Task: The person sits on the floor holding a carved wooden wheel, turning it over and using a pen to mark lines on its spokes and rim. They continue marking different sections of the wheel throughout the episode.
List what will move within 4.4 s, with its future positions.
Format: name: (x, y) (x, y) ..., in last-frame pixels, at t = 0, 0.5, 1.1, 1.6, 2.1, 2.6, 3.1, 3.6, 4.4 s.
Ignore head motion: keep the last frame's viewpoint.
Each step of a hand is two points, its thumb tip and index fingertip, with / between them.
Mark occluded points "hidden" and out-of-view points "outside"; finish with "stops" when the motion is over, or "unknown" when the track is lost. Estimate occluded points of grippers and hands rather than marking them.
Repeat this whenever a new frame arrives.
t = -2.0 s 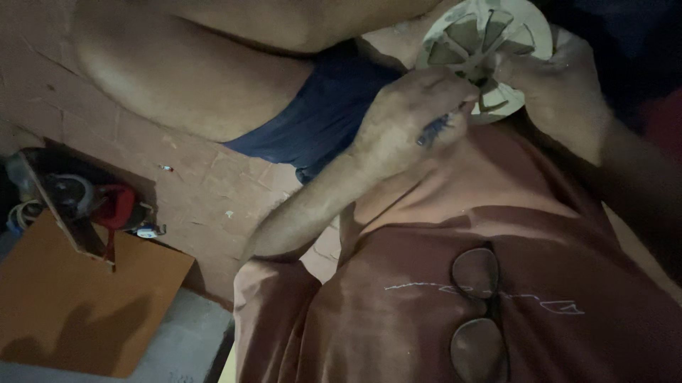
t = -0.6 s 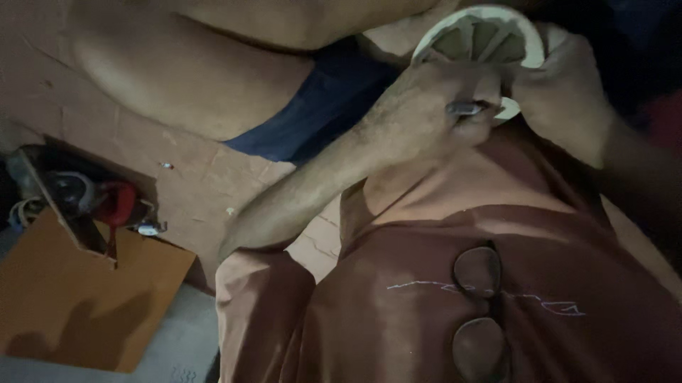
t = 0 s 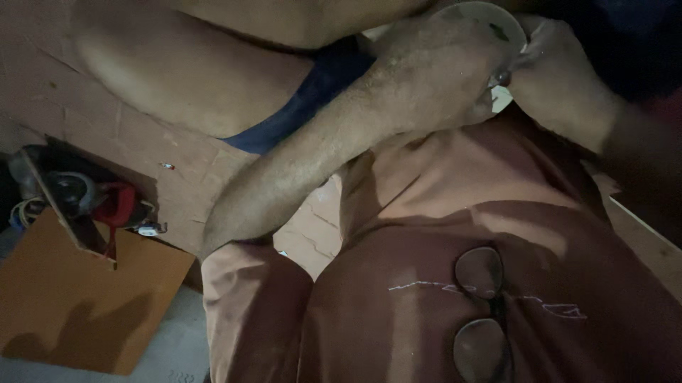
blue patterned pen: (499, 79) (489, 79) (469, 71) (504, 157) (414, 125) (467, 160) (442, 159) (406, 54) (396, 45)
left hand: (484, 96)/(496, 67) (496, 91)/(490, 69) (485, 88)/(489, 53) (496, 121)/(506, 104) (437, 108)/(444, 91) (471, 117)/(476, 107) (462, 122)/(467, 114) (447, 69)/outside (447, 61)/(444, 3)
right hand: (482, 66)/(483, 56) (478, 59)/(477, 37) (475, 59)/(475, 45) (471, 61)/(475, 50) (475, 54)/(470, 50) (464, 51)/(459, 42) (474, 63)/(483, 41) (462, 88)/(485, 46) (469, 88)/(481, 39)

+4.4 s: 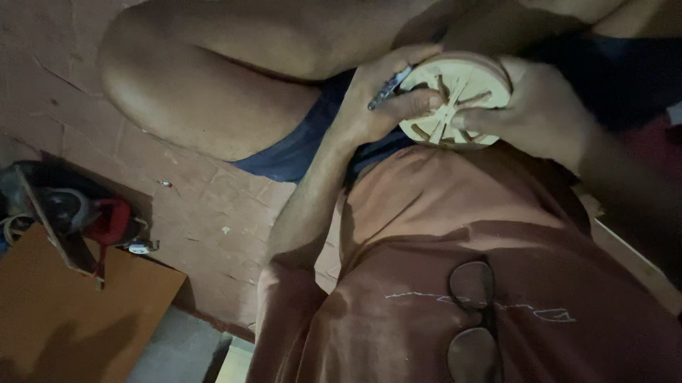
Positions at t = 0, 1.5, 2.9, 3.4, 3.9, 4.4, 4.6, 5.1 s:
carved wooden wheel: (453, 100) (463, 87) (467, 97) (461, 98) (458, 96) (456, 94) (452, 94) (449, 96)
blue patterned pen: (393, 84) (398, 65) (423, 133) (429, 135) (417, 146) (441, 183) (442, 177) (453, 171)
left hand: (439, 100)/(435, 50) (443, 75)/(443, 44) (450, 128)/(455, 114) (462, 126)/(468, 112) (446, 127)/(448, 114) (466, 133)/(469, 118) (456, 147)/(451, 131) (465, 138)/(459, 132)
right hand: (458, 123)/(468, 81) (471, 107)/(476, 68) (472, 124)/(483, 85) (468, 125)/(480, 83) (467, 119)/(476, 80) (473, 110)/(478, 81) (465, 112)/(476, 79) (460, 113)/(476, 77)

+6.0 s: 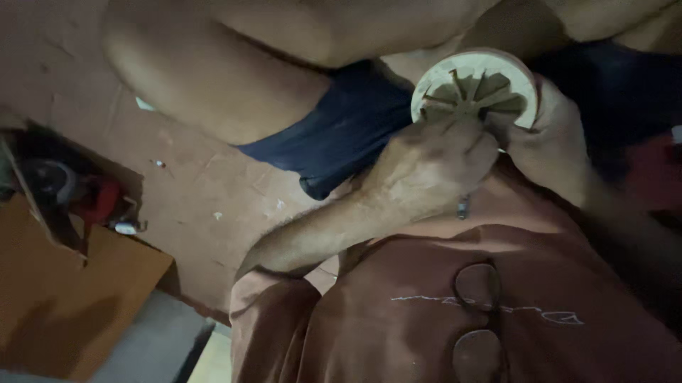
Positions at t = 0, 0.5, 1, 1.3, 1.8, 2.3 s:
carved wooden wheel: (474, 103) (487, 99) (484, 102) (485, 101) (484, 97) (491, 77)
blue patterned pen: (465, 202) (478, 194) (467, 178) (467, 176) (466, 171) (404, 77)
left hand: (484, 159)/(482, 146) (501, 147)/(518, 132) (492, 145)/(505, 133) (492, 141)/(505, 135) (503, 151)/(508, 135) (448, 81)/(426, 14)
right hand: (493, 120)/(502, 86) (506, 114)/(517, 86) (490, 129)/(513, 91) (491, 124)/(515, 87) (497, 118)/(512, 84) (504, 92)/(504, 49)

